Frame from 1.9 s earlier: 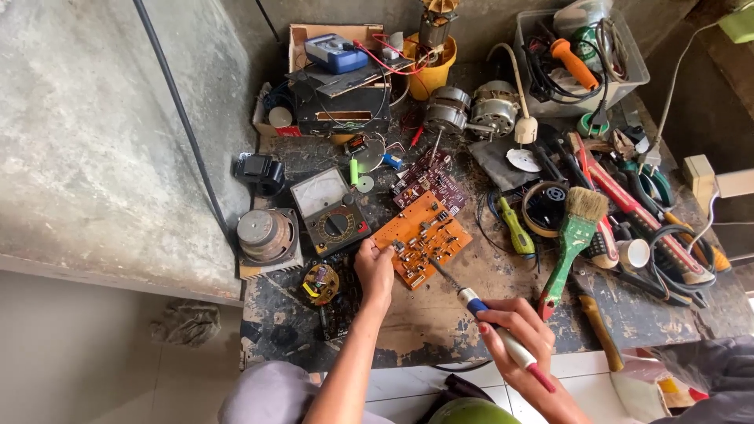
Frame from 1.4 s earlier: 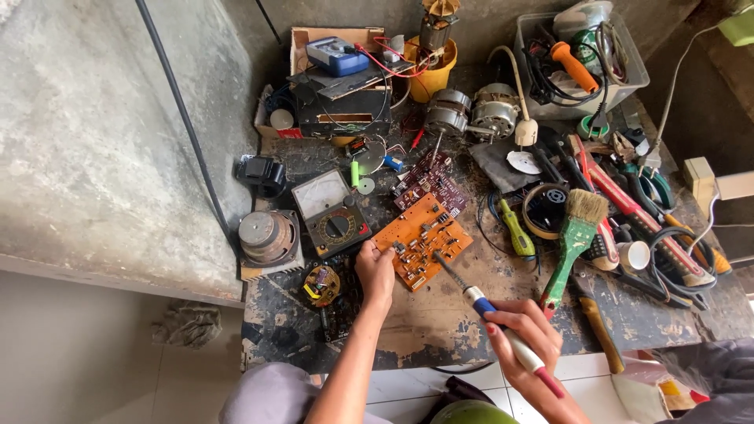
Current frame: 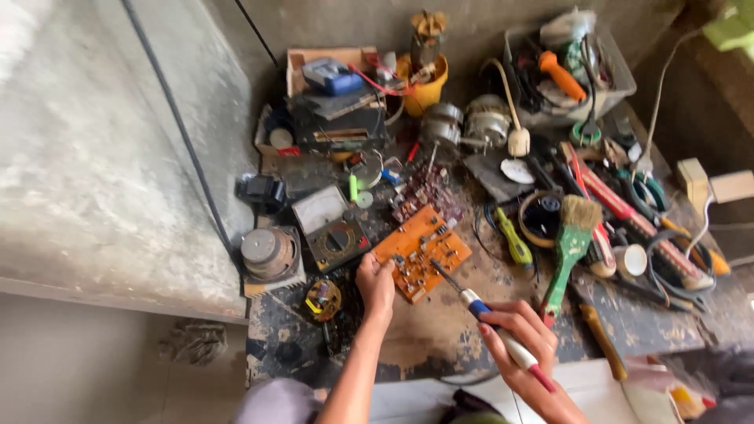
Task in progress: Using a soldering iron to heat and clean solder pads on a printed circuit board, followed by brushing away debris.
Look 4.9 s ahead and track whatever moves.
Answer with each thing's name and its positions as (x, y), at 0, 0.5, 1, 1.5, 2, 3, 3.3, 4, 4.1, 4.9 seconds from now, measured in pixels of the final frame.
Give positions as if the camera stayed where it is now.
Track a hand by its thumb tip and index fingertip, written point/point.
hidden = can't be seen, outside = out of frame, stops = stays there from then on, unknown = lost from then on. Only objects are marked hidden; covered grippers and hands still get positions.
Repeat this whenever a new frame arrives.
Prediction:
white and blue soldering iron with red end: (481, 311) (483, 305) (482, 306) (482, 301) (479, 303) (472, 310) (472, 310) (465, 319) stops
right hand: (483, 325)/(480, 319) (486, 321)/(485, 315) (482, 322)/(483, 314) (483, 314)/(483, 309) (477, 315)/(477, 310) (472, 325)/(472, 320) (471, 325)/(471, 319) (466, 333)/(465, 329) stops

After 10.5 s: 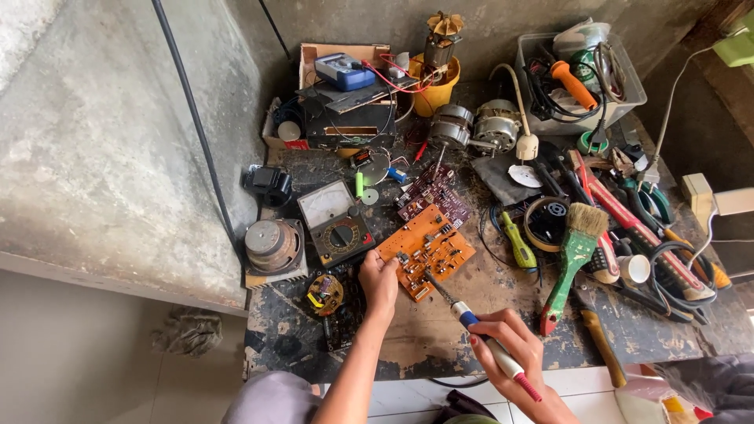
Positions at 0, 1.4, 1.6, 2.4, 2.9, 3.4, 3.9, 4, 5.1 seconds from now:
white and blue soldering iron with red end: (471, 322) (469, 324) (469, 323) (466, 326) (464, 329) (459, 334) (472, 326) (476, 325) (484, 316)
right hand: (473, 336)/(470, 330) (470, 340)/(468, 334) (470, 341)/(468, 333) (466, 343)/(464, 337) (463, 348)/(461, 340) (457, 354)/(456, 344) (475, 342)/(471, 337) (476, 340)/(474, 334) (487, 332)/(484, 326)

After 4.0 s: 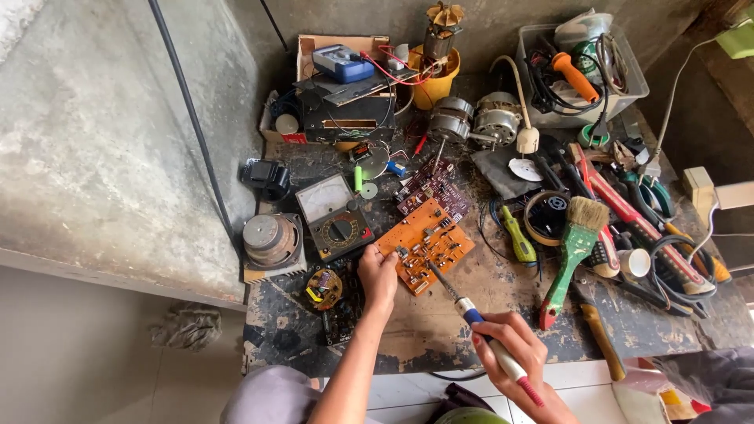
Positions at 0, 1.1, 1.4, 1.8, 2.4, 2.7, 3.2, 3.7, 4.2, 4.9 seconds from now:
white and blue soldering iron with red end: (475, 319) (483, 311) (485, 306) (475, 312) (470, 302) (473, 305) (499, 276) (469, 300) (475, 295) (480, 292)
right hand: (475, 335)/(473, 328) (486, 326)/(482, 320) (485, 321)/(486, 316) (477, 327)/(474, 322) (475, 313)/(469, 317) (475, 319)/(473, 314) (498, 289)/(501, 284) (470, 312)/(468, 307) (477, 304)/(477, 304) (481, 304)/(481, 302)

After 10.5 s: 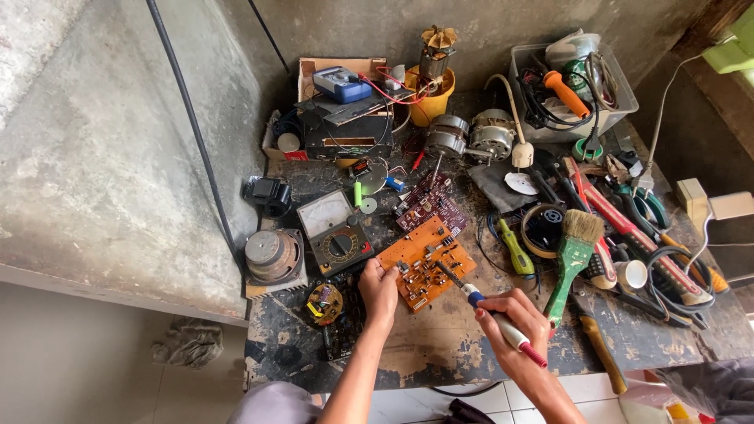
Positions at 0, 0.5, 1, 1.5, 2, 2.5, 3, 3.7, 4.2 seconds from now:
white and blue soldering iron with red end: (477, 300) (479, 302) (479, 305) (476, 307) (475, 307) (478, 304) (459, 306) stops
right hand: (478, 310)/(477, 307) (479, 311)/(478, 309) (478, 316)/(478, 312) (476, 321)/(476, 318) (473, 324)/(475, 318) (477, 317)/(476, 314) (457, 321)/(456, 315) stops

